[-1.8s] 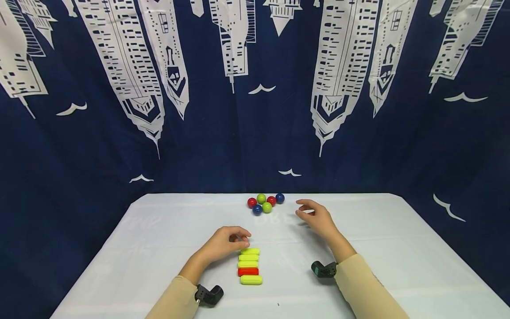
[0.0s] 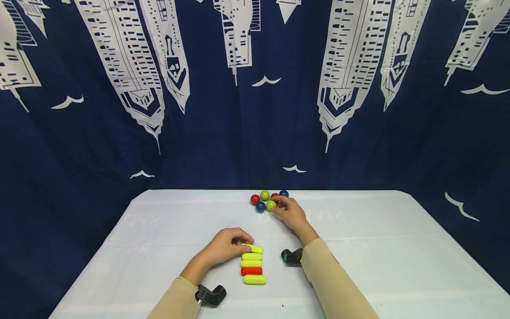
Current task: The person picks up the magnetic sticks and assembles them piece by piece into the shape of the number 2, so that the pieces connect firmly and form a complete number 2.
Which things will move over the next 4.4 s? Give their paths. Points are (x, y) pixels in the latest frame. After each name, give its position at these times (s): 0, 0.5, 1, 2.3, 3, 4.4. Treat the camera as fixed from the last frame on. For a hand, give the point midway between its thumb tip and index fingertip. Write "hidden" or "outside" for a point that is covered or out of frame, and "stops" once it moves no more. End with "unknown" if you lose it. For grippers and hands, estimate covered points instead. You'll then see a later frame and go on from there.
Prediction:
yellow magnetic stick: (253, 249) (253, 248) (252, 246) (259, 227) stops
green magnetic ball: (271, 206) (272, 208) (274, 213) (279, 223) stops
left hand: (257, 246) (257, 246) (256, 245) (263, 226) (264, 226) (268, 212)
right hand: (277, 205) (278, 208) (281, 212) (284, 224) stops

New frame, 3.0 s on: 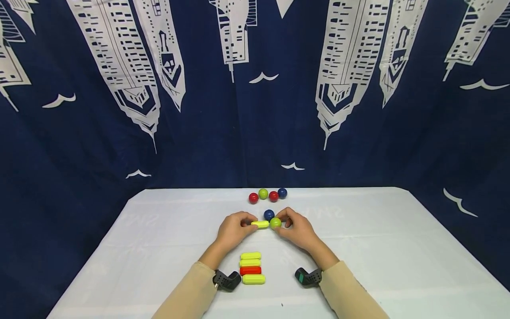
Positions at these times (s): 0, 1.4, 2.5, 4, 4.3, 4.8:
blue magnetic ball: (269, 215) (269, 215) (271, 214) (250, 227) stops
left hand: (262, 224) (267, 210) (274, 212) (252, 225) stops

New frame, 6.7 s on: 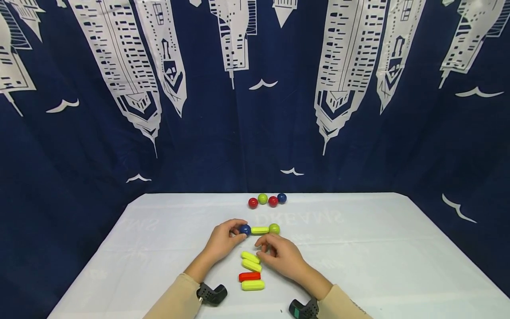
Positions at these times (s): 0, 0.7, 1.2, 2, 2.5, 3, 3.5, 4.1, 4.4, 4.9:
yellow magnetic stick: (251, 258) (251, 255) (252, 255) (281, 241) (282, 240) (282, 239) (280, 241) stops
right hand: (263, 249) (262, 257) (264, 256) (292, 247) (293, 246) (294, 245) (290, 247) (288, 250) stops

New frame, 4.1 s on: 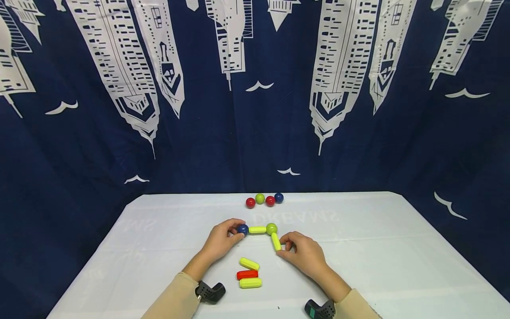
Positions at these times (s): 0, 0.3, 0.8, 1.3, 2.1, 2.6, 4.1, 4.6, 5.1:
blue magnetic ball: (279, 198) (279, 198) (279, 198) (279, 198) (279, 198) (279, 198) (279, 200) (282, 203) (283, 210)
right hand: (285, 249) (284, 249) (283, 249) (284, 248) (287, 235) (291, 207) (285, 199) (286, 201) (287, 209)

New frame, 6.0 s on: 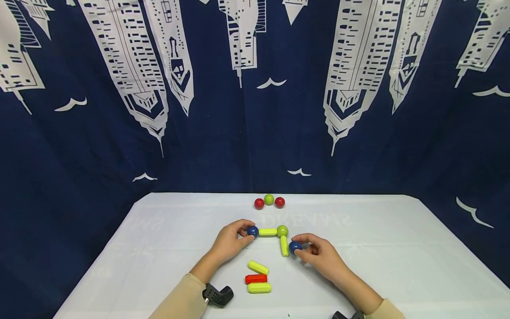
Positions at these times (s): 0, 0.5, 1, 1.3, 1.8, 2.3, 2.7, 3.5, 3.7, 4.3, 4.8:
red magnetic stick: (256, 278) (256, 278) (261, 278) (265, 278) stops
blue magnetic ball: (296, 247) (293, 253) (293, 253) (293, 255) (292, 255) (292, 256) (291, 257) stops
left hand: (259, 230) (263, 224) (282, 223) (286, 227) (285, 230) (290, 233) (287, 231) (286, 230) (286, 230) (278, 228) (261, 226)
right hand: (298, 247) (297, 252) (296, 253) stops

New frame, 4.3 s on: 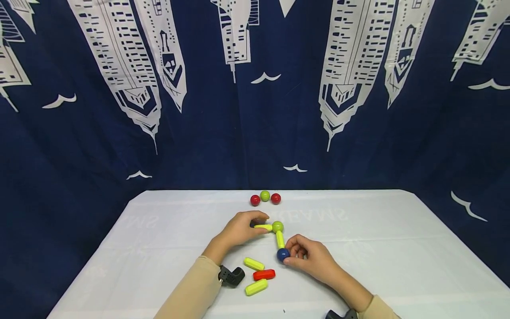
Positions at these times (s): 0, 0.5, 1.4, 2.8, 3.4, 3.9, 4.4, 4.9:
yellow magnetic stick: (253, 264) (253, 264) (255, 264) (256, 257) (262, 256) (263, 257) (265, 254) (266, 252)
left hand: (274, 225) (257, 222) (261, 260) (261, 259) (265, 257) (265, 258) (264, 255) (262, 252)

